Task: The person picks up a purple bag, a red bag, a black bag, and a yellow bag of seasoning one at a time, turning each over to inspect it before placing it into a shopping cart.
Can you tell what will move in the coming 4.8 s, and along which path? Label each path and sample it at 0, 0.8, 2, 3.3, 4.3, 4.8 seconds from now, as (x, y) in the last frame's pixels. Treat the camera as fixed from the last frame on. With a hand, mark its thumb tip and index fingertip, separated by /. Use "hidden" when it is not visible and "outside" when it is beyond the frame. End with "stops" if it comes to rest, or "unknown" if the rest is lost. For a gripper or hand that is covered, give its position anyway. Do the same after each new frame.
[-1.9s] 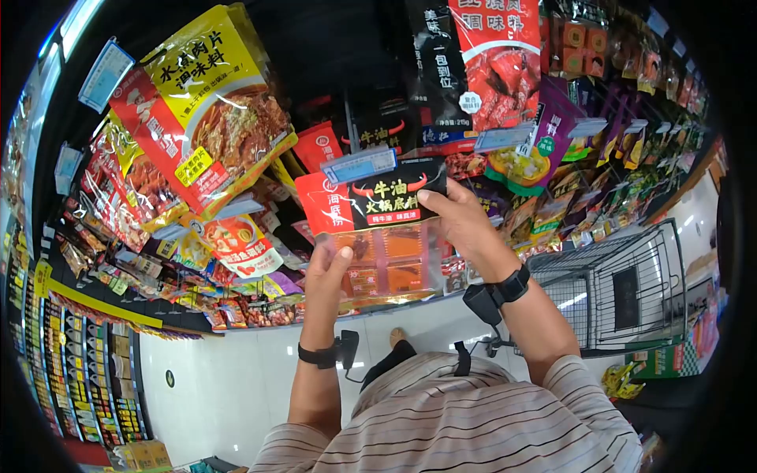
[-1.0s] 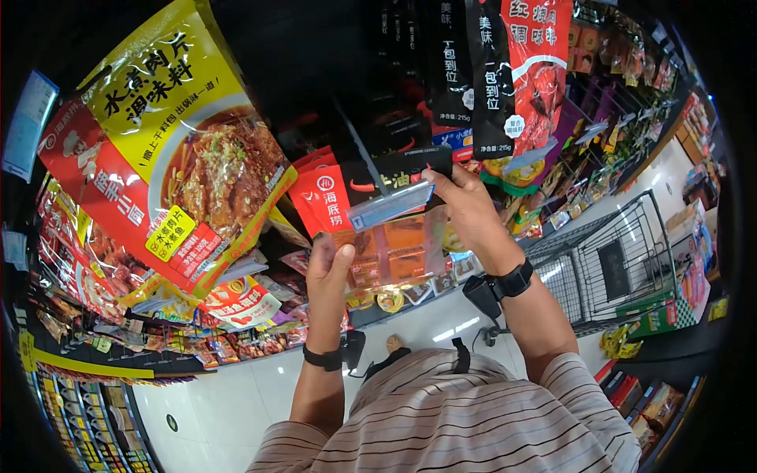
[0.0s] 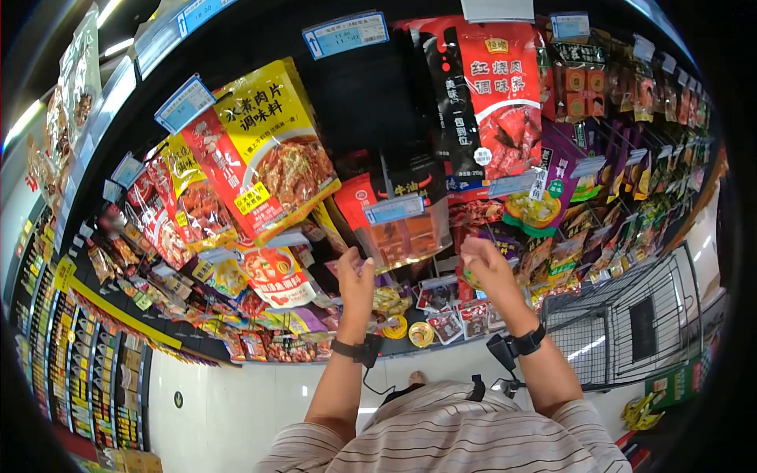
bunch of yellow and red seasoning bags: (263, 151) (263, 151) (268, 148) (263, 150) (252, 168) (240, 197)
left hand: (369, 261)/(354, 249) (250, 278)/(247, 266) (236, 158)/(248, 154) (226, 158)/(232, 149) (199, 189)/(208, 172) (189, 224)/(207, 205)
right hand: (468, 258)/(466, 242) (483, 347)/(476, 350) (438, 349)/(429, 350) (441, 347)/(433, 348) (434, 339)/(423, 341) (371, 239)/(362, 218)

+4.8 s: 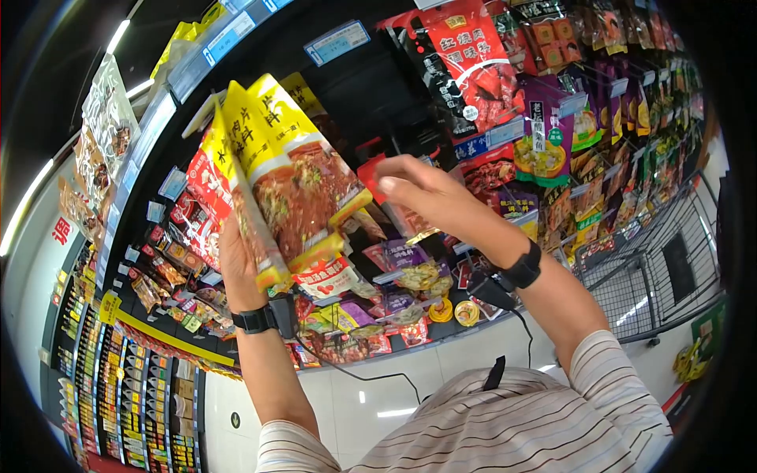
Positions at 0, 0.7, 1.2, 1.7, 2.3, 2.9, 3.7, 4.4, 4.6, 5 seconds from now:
bunch of yellow and red seasoning bags: (278, 183) (370, 269) (488, 309) (598, 275) (608, 312) (592, 309) (554, 336) (512, 349) (498, 350) (477, 351)
metal shopping cart: (651, 272) (651, 272) (651, 272) (651, 272) (651, 272) (624, 274) (534, 314) (480, 317) (443, 321) (416, 326)
left hand: (239, 207)/(252, 191) (324, 272)/(330, 260) (464, 295)/(463, 287) (499, 292)/(497, 285) (487, 327)/(485, 323) (439, 340)/(437, 336) (381, 346)/(382, 344) (361, 349)/(363, 346) (342, 344)/(344, 342) (340, 343)/(344, 340)
right hand: (386, 182)/(379, 175) (463, 183)/(454, 144) (516, 285)/(516, 277) (628, 260)/(625, 257) (621, 305)/(622, 307) (596, 315)/(596, 315) (548, 343)/(557, 346) (511, 355)/(514, 353) (493, 356)/(498, 357) (471, 360)/(474, 363)

